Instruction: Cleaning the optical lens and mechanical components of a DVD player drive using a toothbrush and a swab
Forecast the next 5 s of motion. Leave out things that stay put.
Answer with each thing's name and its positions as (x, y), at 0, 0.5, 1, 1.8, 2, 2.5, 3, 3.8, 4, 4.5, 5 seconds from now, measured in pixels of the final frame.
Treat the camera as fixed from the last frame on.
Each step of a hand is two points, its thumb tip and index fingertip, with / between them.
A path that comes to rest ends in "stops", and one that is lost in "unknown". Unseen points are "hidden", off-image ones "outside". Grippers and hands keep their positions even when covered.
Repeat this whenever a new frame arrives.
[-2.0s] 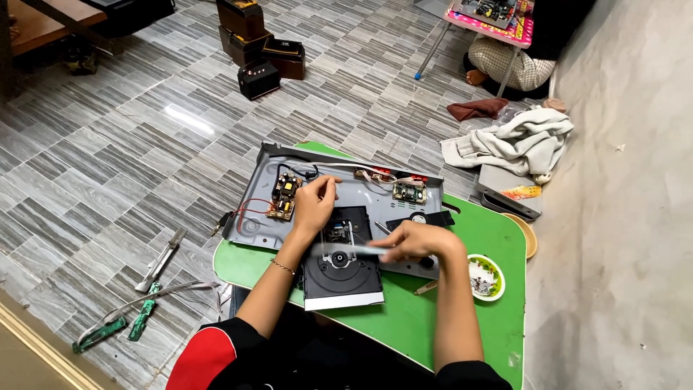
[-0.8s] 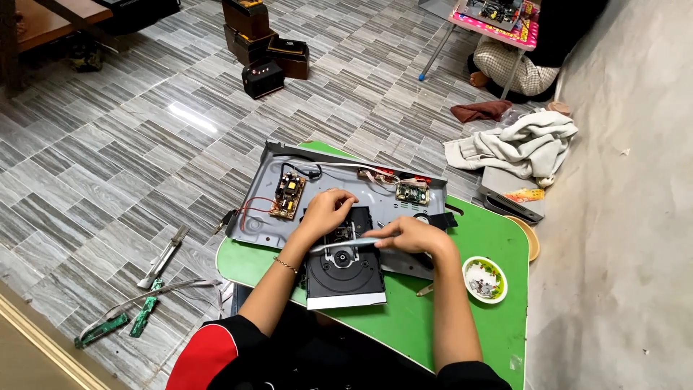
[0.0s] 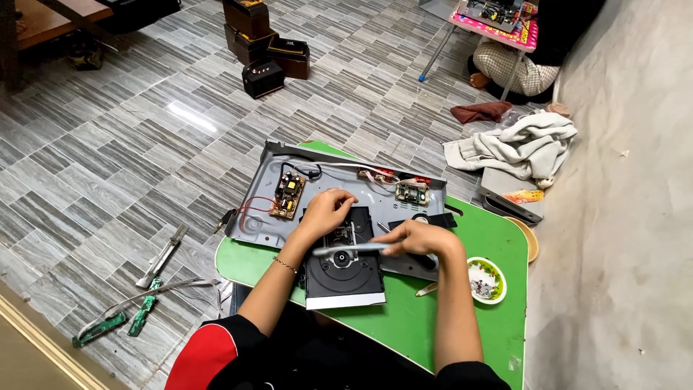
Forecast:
light blue and white toothbrush: (356, 248) (374, 262) (391, 257) (412, 258) (415, 252) (413, 257) (390, 265) (365, 240) (367, 238) (387, 218) (387, 215)
right hand: (387, 258)/(378, 247) (404, 266)/(392, 252) (416, 261)/(404, 247) (438, 264)/(430, 250) (440, 257)/(433, 243) (441, 263)/(435, 248) (415, 266)/(407, 253) (388, 246)/(394, 253) (391, 243)/(392, 255) (411, 223)/(413, 235) (413, 225)/(413, 224)

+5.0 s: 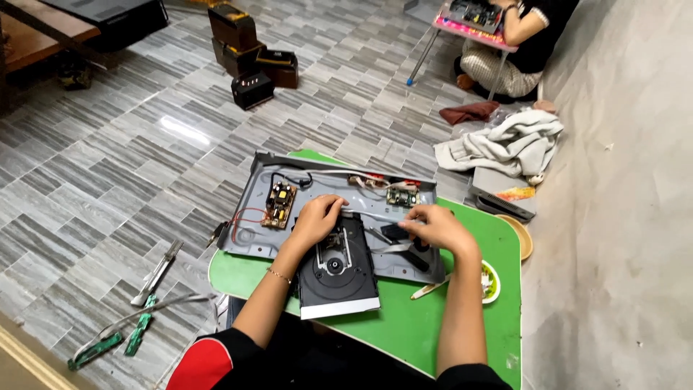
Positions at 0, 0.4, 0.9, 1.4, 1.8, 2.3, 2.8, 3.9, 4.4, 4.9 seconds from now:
light blue and white toothbrush: (381, 218) (375, 222) (379, 220) (374, 225) (348, 237) (344, 252) (347, 282) (347, 280) (398, 271) (393, 274)
left hand: (339, 199)/(345, 205) (338, 197)/(343, 201) (339, 200)/(343, 198) (337, 200)/(342, 195) (313, 179)/(324, 183) (343, 201)/(345, 196) (352, 218)/(352, 212) stops
right hand: (407, 227)/(407, 226) (394, 235)/(387, 226) (397, 236)/(390, 229) (393, 239)/(383, 228) (361, 250)/(355, 237) (366, 269)/(357, 259) (382, 289)/(366, 277) (372, 275)/(378, 274) (423, 270)/(425, 269) (429, 274)/(422, 261)

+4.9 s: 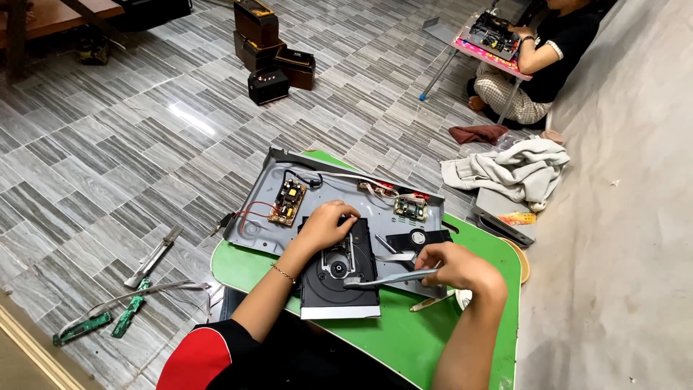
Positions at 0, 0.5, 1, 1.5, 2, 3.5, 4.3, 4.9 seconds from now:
light blue and white toothbrush: (391, 280) (383, 273) (382, 270) (381, 261) (394, 263) (389, 279) (356, 273) (393, 285)
right hand: (427, 283)/(421, 270) (422, 279)/(420, 271) (421, 275)/(416, 274) (419, 260)/(414, 255) (422, 259)/(422, 242) (432, 285)/(436, 280) (402, 277)/(402, 274) (437, 285)/(430, 279)

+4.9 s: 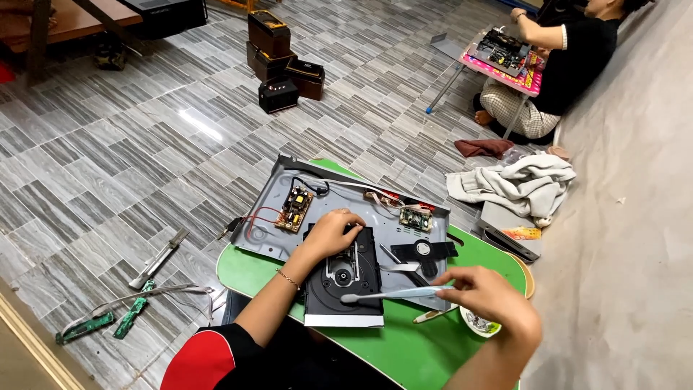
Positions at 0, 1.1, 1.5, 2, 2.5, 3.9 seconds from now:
light blue and white toothbrush: (397, 294) (375, 292) (391, 298) (382, 295) (409, 283) (379, 267)
right hand: (442, 296)/(435, 289) (424, 300)/(417, 294) (438, 299)/(432, 292) (426, 294)/(422, 287) (442, 274)/(445, 269) (459, 258)/(457, 261)

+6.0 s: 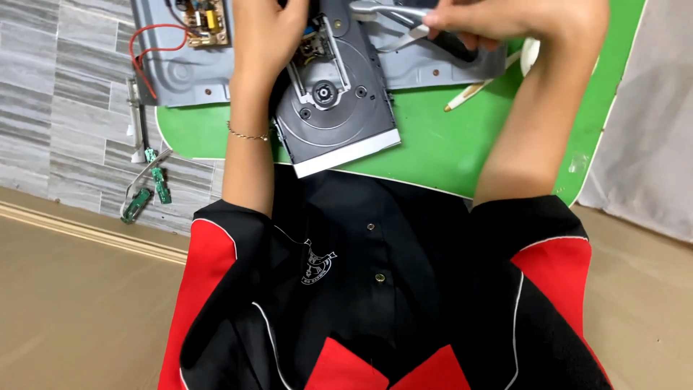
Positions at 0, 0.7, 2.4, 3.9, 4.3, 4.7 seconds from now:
light blue and white toothbrush: hidden (378, 3) (351, 116) (367, 97) (374, 93) (375, 91)
left hand: outside/(285, 11) outside unknown

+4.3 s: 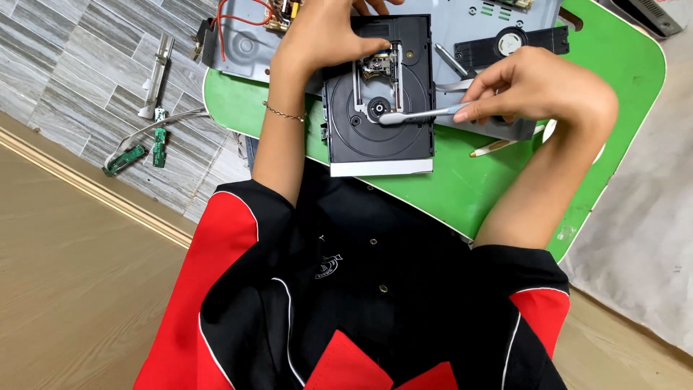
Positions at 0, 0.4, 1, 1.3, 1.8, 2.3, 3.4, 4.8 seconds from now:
light blue and white toothbrush: (432, 113) (433, 111) (437, 110) (437, 109) (447, 39) (451, 69) (456, 124) (492, 103)
left hand: (380, 47)/(379, 11) (381, 46)/(385, 4) (374, 48)/(376, 10) (369, 43)/(371, 10) (372, 44)/(374, 10) (372, 45)/(377, 25) (369, 51)/(381, 25) (374, 25)/(345, 20)
right hand: (463, 120)/(473, 118) (465, 120)/(474, 118) (469, 119)/(477, 117) (469, 117)/(480, 118) (476, 57)/(480, 67) (477, 86)/(493, 96) (486, 134)/(492, 132) (528, 117)/(535, 114)

